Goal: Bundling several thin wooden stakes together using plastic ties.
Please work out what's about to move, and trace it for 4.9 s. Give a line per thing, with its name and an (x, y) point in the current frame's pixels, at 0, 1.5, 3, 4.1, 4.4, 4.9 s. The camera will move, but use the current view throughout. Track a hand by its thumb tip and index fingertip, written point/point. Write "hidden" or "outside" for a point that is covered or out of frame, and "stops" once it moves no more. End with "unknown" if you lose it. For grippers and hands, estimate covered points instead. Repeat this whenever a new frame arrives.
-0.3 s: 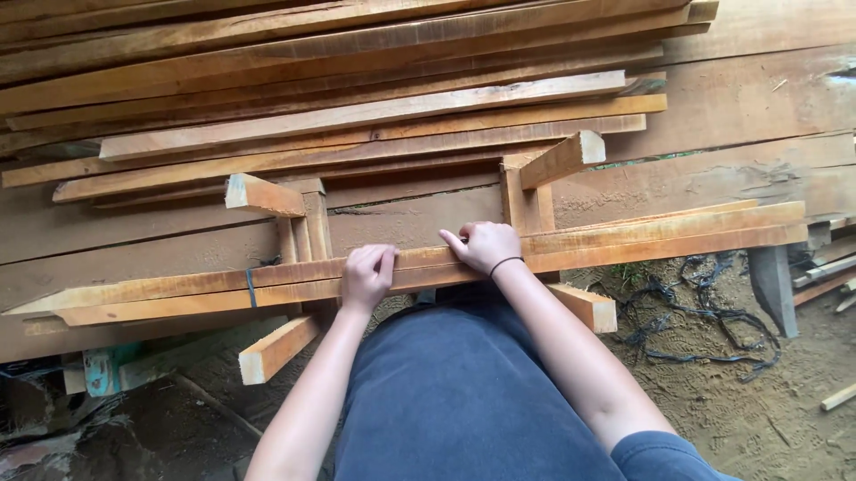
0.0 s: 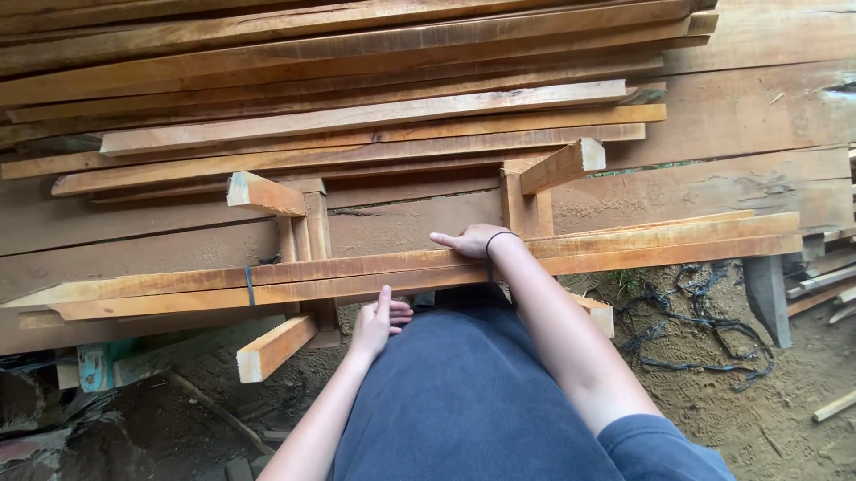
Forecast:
tied bundle of wooden stakes: (408, 273) (393, 229) (411, 219) (751, 157) (782, 120) (821, 54)
left hand: (385, 284)/(402, 307) (293, 252)/(341, 239) (311, 238)/(339, 230) (743, 101)/(685, 123) (819, 20)/(748, 56) outside
right hand: (431, 237)/(458, 250) (451, 165)/(462, 189) (521, 152)/(534, 173) outside/(812, 226) outside/(809, 208) (829, 134)/(816, 146)

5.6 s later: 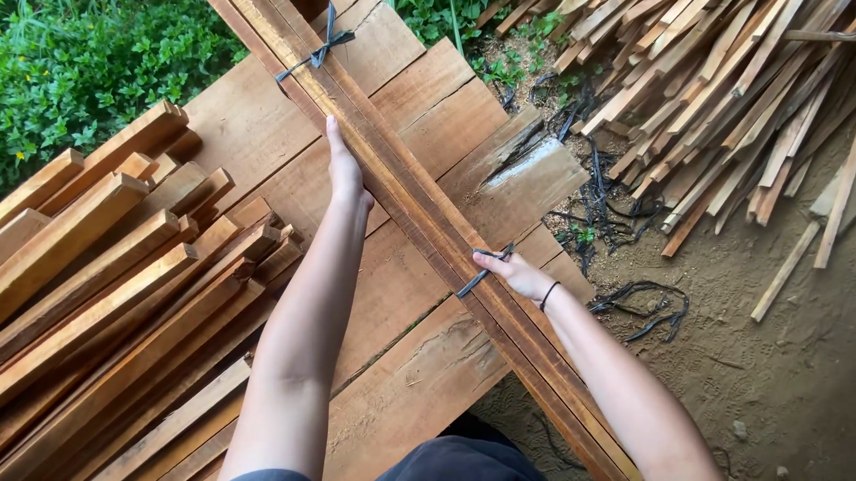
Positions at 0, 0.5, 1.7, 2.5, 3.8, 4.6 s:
tied bundle of wooden stakes: (408, 198) (416, 187) (440, 173) stops
long brown wooden stake: (87, 390) (87, 390) (87, 390) (87, 390) (81, 399) outside
left hand: (335, 113)/(349, 146) (375, 158)/(338, 149) outside outside outside outside
right hand: (470, 259)/(475, 265) (462, 284)/(486, 228) outside outside outside/(7, 446) outside

